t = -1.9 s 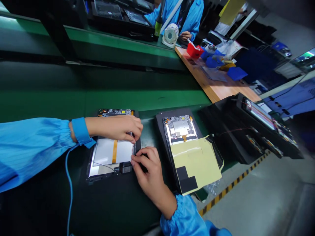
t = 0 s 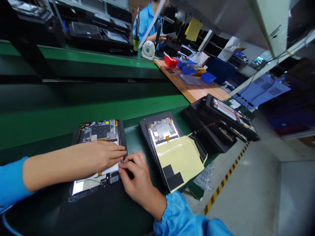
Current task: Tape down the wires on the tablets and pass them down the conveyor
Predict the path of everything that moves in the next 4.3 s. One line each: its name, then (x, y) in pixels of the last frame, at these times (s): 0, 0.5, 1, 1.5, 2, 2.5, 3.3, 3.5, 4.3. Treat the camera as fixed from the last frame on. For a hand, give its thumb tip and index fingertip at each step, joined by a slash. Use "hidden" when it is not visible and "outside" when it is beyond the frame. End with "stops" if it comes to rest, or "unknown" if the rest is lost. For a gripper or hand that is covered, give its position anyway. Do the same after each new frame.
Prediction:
black tape strip: (168, 172) (168, 172) (168, 172) (175, 178) (189, 184) (174, 180) (130, 169) (125, 166) (136, 160)
right hand: (120, 169)/(116, 170) (133, 186)/(126, 177) (171, 168)/(167, 170) (177, 168)/(177, 174) (193, 178)/(191, 185) (74, 215)/(82, 233) (105, 178)/(134, 160) (111, 167)/(132, 158) (139, 156)/(136, 158)

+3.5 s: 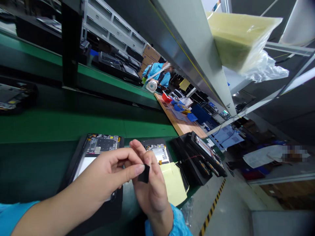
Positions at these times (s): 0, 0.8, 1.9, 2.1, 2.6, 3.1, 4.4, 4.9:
black tape strip: (144, 173) (150, 170) (142, 170) (140, 169) (141, 171) (139, 165) (136, 163) (136, 162)
small black tape piece: hidden (125, 141) (134, 150) (133, 151) (134, 153) (126, 153) (126, 151) (127, 153)
right hand: (142, 170)/(144, 170) (153, 167)/(148, 169) (138, 167)/(136, 171) (138, 166)/(135, 169) (140, 168)/(137, 171) (137, 165)/(136, 167) (134, 163)/(133, 163) (136, 161)/(134, 162)

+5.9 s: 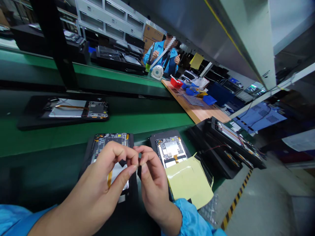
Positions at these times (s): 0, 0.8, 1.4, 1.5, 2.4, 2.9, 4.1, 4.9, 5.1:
black tape strip: (139, 171) (141, 168) (138, 167) (138, 167) (141, 158) (141, 154) (137, 182) (128, 176) (127, 176)
small black tape piece: (128, 153) (129, 154) hidden hidden (126, 161) hidden hidden hidden hidden
small black tape piece: hidden hidden hidden hidden hidden (154, 149) hidden (136, 163) hidden
left hand: (130, 160)/(119, 168) (138, 159)/(127, 156) (128, 161)/(126, 168) (129, 161)/(125, 169) (128, 157)/(125, 164) (125, 152)/(120, 159) (133, 168)/(140, 141) (128, 154)/(141, 152) (129, 153)/(142, 149)
right hand: (141, 163)/(136, 169) (142, 160)/(137, 166) (142, 158)/(136, 167) (142, 158)/(136, 166) (149, 152)/(142, 153) (160, 150)/(150, 149) (137, 183)/(140, 179) (130, 181)/(136, 169) (129, 185)/(130, 173)

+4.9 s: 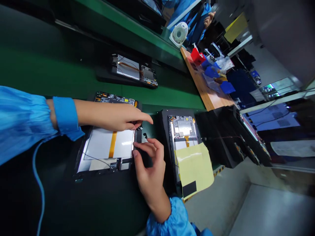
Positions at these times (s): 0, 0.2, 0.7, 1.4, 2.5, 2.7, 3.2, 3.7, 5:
opened tablet on black foam pad: (110, 135) (110, 135) (110, 135) (110, 135) (110, 135) (110, 135) (110, 135) (110, 135) (82, 122)
black tape strip: (135, 147) (133, 146) (137, 143) (134, 140) (134, 139) (134, 141) (134, 141) (134, 141) hidden
left hand: (136, 125)/(149, 126) (137, 124)/(151, 123) (136, 121)/(153, 117) (135, 120)/(154, 116) (136, 122)/(152, 117) (136, 122)/(152, 117) (137, 123)/(150, 117) (137, 122)/(150, 117) (86, 17)/(88, 5)
right hand: (136, 153)/(145, 142) (134, 155)/(139, 145) (140, 142)/(141, 144) (137, 139)/(137, 144) (126, 154)/(128, 142) (130, 155)/(127, 149) (140, 150)/(134, 145) (133, 154)/(127, 151) (98, 118)/(103, 120)

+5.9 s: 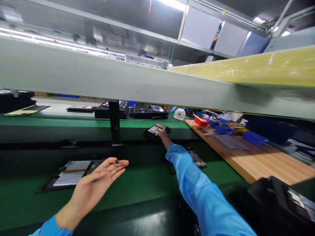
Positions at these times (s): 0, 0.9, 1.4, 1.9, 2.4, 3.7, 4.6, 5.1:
opened tablet on black foam pad: (157, 130) (149, 132) stops
opened tablet on black foam pad: (195, 160) (195, 160) (195, 162) (172, 167) outside outside stops
small black tape piece: (117, 161) outside outside hidden hidden outside outside outside
small black tape piece: hidden hidden hidden hidden (145, 196) outside outside outside

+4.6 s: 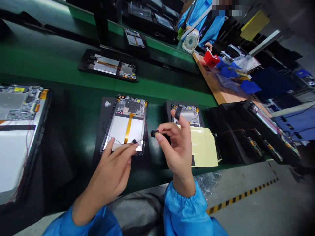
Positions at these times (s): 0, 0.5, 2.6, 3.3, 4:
small black tape piece: (135, 142) (124, 135) (139, 134) hidden hidden
small black tape piece: (178, 112) (137, 128) hidden hidden hidden
small black wired speaker: (154, 134) (134, 149) (137, 149) (137, 149) hidden
left hand: (125, 159)/(138, 150) (112, 156)/(129, 138) (110, 150)/(135, 147) (142, 145)/(153, 153) (141, 143)/(162, 147)
right hand: (157, 134)/(169, 112) (140, 149)/(132, 131) (140, 168)/(145, 149) (143, 161)/(145, 151) (136, 148)/(133, 155)

